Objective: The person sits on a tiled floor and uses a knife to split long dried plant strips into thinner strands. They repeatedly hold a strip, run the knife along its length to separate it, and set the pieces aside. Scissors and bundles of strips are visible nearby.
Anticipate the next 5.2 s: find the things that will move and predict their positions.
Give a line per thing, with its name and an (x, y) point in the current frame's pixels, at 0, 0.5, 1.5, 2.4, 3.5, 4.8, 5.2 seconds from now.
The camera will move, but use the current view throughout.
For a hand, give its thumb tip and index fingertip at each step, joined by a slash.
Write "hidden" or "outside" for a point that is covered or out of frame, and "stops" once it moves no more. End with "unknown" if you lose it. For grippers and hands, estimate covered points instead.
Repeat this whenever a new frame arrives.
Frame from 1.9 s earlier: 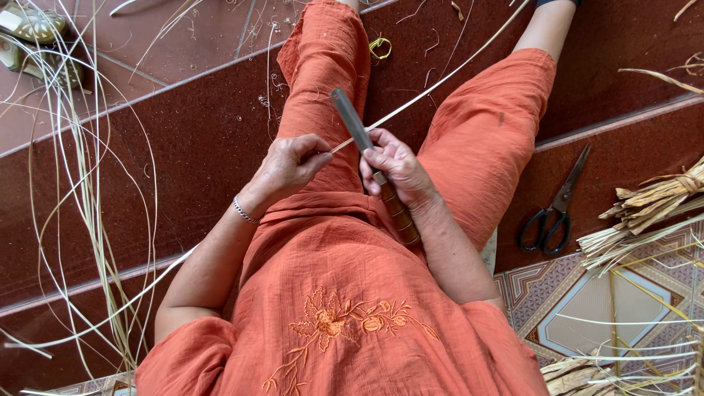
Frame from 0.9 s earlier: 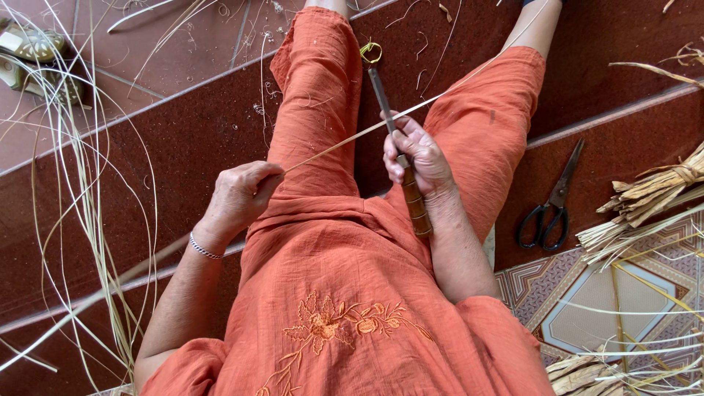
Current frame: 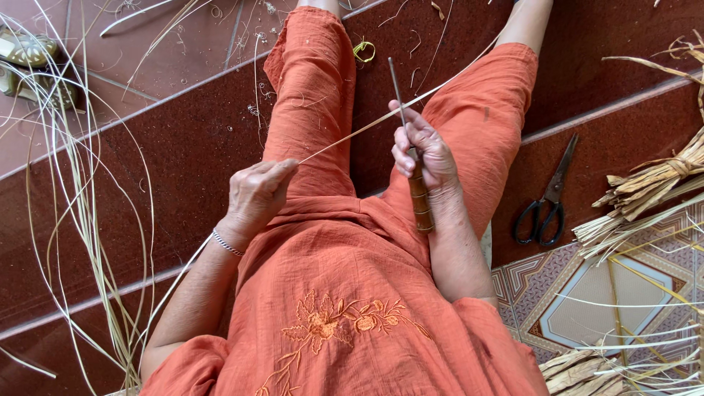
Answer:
knife with wooden handle: (410, 147) (432, 139) (391, 154) (438, 102) (433, 116) (422, 142) (406, 142)
long pale plant strip: (352, 135) (354, 143) (338, 143) hidden hidden (335, 6) (368, 105)
left hand: (296, 169)/(295, 165) (279, 188)/(282, 193) (283, 191)/(284, 187) outside (111, 210)/(100, 206) (325, 4)/(323, 16) (347, 119)/(347, 112)
right hand: (409, 119)/(389, 97) (438, 108)/(424, 78) (387, 135)/(368, 103) (432, 62)/(418, 49) (435, 70)/(427, 60) (424, 109)/(414, 83) (402, 118)/(387, 85)

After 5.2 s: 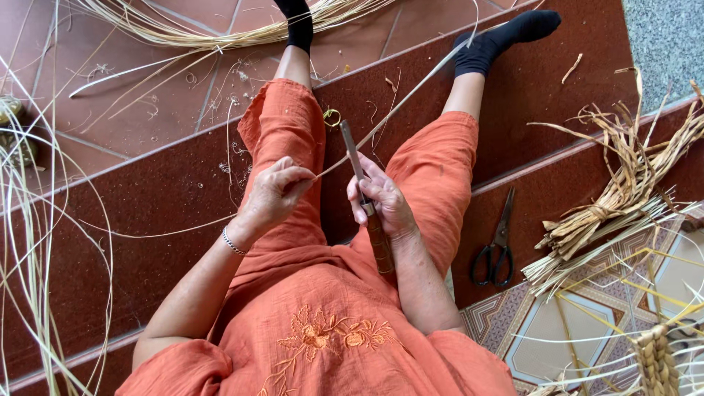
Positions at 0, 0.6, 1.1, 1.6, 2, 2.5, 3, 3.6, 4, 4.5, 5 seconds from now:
knife with wooden handle: (366, 198) (386, 174) (328, 229) (298, 220) (345, 153) (293, 236) (272, 238) (302, 202) (318, 186) (297, 217) (323, 198)
long pale plant strip: (332, 167) (316, 194) (297, 205) (269, 206) (270, 204) (235, 222) (230, 232) (225, 220) (227, 200) (262, 191) (259, 193)
left hand: (314, 179)/(314, 173) (259, 238)/(263, 232) (287, 218)/(292, 219) (261, 216)/(270, 213) (211, 272)/(222, 263) (215, 251)/(227, 248) (208, 265)/(219, 260) (142, 307)/(151, 297) (101, 297)/(99, 290) (240, 212)/(237, 205) (186, 249)/(182, 214)
right hand: (362, 179)/(348, 150) (384, 152)/(373, 130) (325, 219)/(310, 192) (293, 210)/(280, 187) (341, 137)/(331, 114) (283, 225)/(262, 201) (265, 232)/(241, 208) (298, 192)/(273, 162) (312, 173)/(296, 143) (290, 203)/(277, 172) (320, 184)/(306, 154)

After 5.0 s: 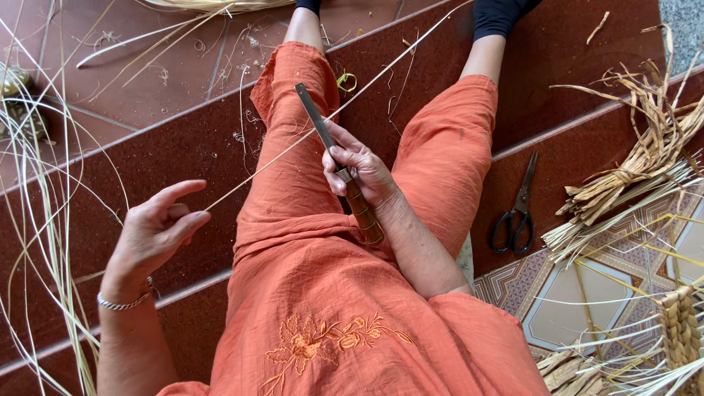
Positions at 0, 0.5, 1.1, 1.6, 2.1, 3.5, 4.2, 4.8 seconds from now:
knife with wooden handle: (339, 165) (354, 147) (350, 148) (318, 181) (326, 171) (313, 187) (337, 167) (352, 155)
long pale plant strip: (275, 160) (254, 152) (267, 155) (290, 163) (291, 170) (285, 168) (294, 169) (286, 172)
left hand: (204, 215)/(198, 181) (137, 226)/(137, 208) (178, 213)/(183, 196) (283, 175)/(281, 168) (269, 194)/(267, 186) (275, 185)/(275, 176) (257, 209)/(260, 198) (231, 224)/(232, 207)
right hand: (337, 150)/(321, 120) (353, 130)/(341, 98) (350, 133)/(341, 100) (310, 168)/(304, 155) (321, 157)/(320, 148) (304, 172)/(301, 158) (328, 152)/(327, 139) (345, 138)/(344, 124)

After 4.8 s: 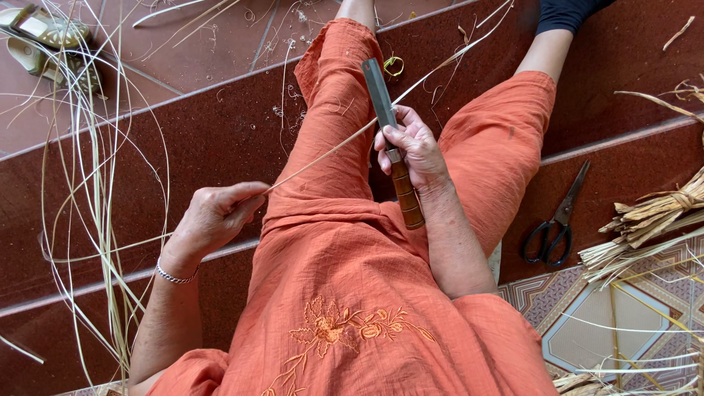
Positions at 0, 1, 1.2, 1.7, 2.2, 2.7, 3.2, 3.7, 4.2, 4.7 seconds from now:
knife with wooden handle: (393, 145) (369, 163) (381, 157) (393, 150) (377, 152) (368, 165) (389, 155) (412, 146) (406, 147) (402, 148)
long pale plant strip: (324, 155) (328, 163) (328, 162) (324, 160) (331, 159) (345, 154) (348, 154) (348, 152) (364, 146) (370, 151)
left hand: (264, 201)/(267, 184) (286, 195)/(290, 184) (275, 200)/(279, 187) (248, 201)/(252, 190) (296, 187)/(293, 169) (326, 168)/(327, 164) (310, 182)/(312, 175) (281, 190)/(287, 180) (340, 161)/(339, 155) (346, 129)/(344, 136)
right hand: (388, 127)/(389, 112) (364, 146)/(362, 140) (375, 139)/(375, 135) (390, 130)/(391, 125) (375, 134)/(377, 131) (369, 149)/(368, 143) (387, 141)/(387, 135) (411, 133)/(412, 124) (407, 138)/(409, 128) (403, 143)/(405, 136)

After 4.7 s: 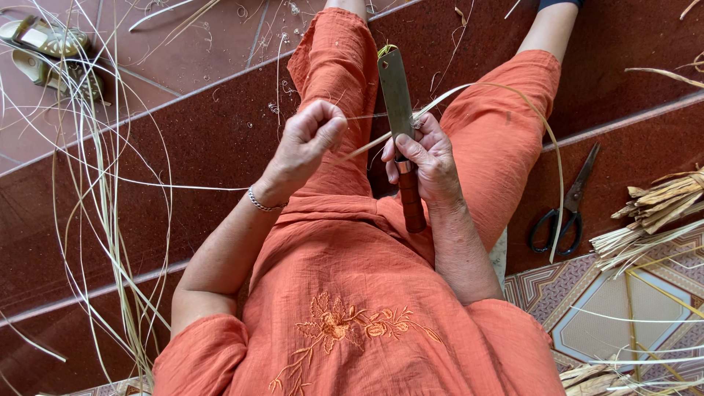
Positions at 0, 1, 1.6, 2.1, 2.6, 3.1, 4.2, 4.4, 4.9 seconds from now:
knife with wooden handle: (401, 141) (388, 168) (424, 209) (429, 209) (419, 209) (425, 213) (409, 212) (410, 209) (430, 213)
long pale plant strip: (368, 145) (374, 159) (368, 154) (388, 172) (389, 192) (383, 202) (390, 199) (393, 199) (402, 198)
left hand: (343, 124)/(342, 131) (366, 170)/(367, 160) (361, 161)/(363, 153) (370, 179)/(376, 169) (364, 205)/(370, 196) (344, 218)/(352, 209) (365, 207)/(387, 189) (364, 210)/(390, 190) (396, 209)/(405, 183)
right hand: (401, 136)/(404, 128) (388, 165)/(383, 149) (423, 210)/(415, 173) (425, 201)/(424, 164) (415, 200)/(416, 180) (422, 199)/(420, 179) (407, 215)/(405, 188) (410, 212)/(411, 192) (430, 204)/(426, 188)

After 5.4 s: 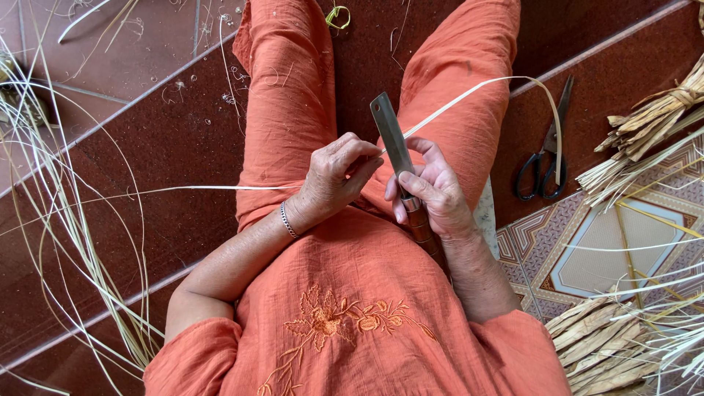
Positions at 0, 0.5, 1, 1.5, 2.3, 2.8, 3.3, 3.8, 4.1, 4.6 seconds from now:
knife with wooden handle: (406, 181) (407, 180) (464, 165) (434, 172) (380, 162) (367, 146) (367, 139) (371, 132) (385, 121) (354, 159)
long pale plant strip: (382, 153) (383, 148) (386, 154) (378, 151) (359, 157) (333, 151) (328, 154) (330, 158) (331, 155) (331, 147)
left hand: (379, 160)/(374, 152) (381, 160)/(373, 149) (373, 166)/(372, 161) (362, 169)/(366, 159) (347, 169)/(350, 157) (318, 174)/(317, 160) (306, 188)/(306, 178) (299, 200)/(302, 193) (295, 194)/(299, 182) (328, 157)/(333, 145)
right hand: (405, 176)/(402, 147) (407, 173)/(400, 138) (464, 155)/(469, 116) (433, 157)/(428, 125) (382, 166)/(377, 138) (364, 142)/(360, 120) (364, 131)/(361, 112) (370, 122)/(371, 108) (380, 112)/(379, 94) (350, 154)/(348, 137)

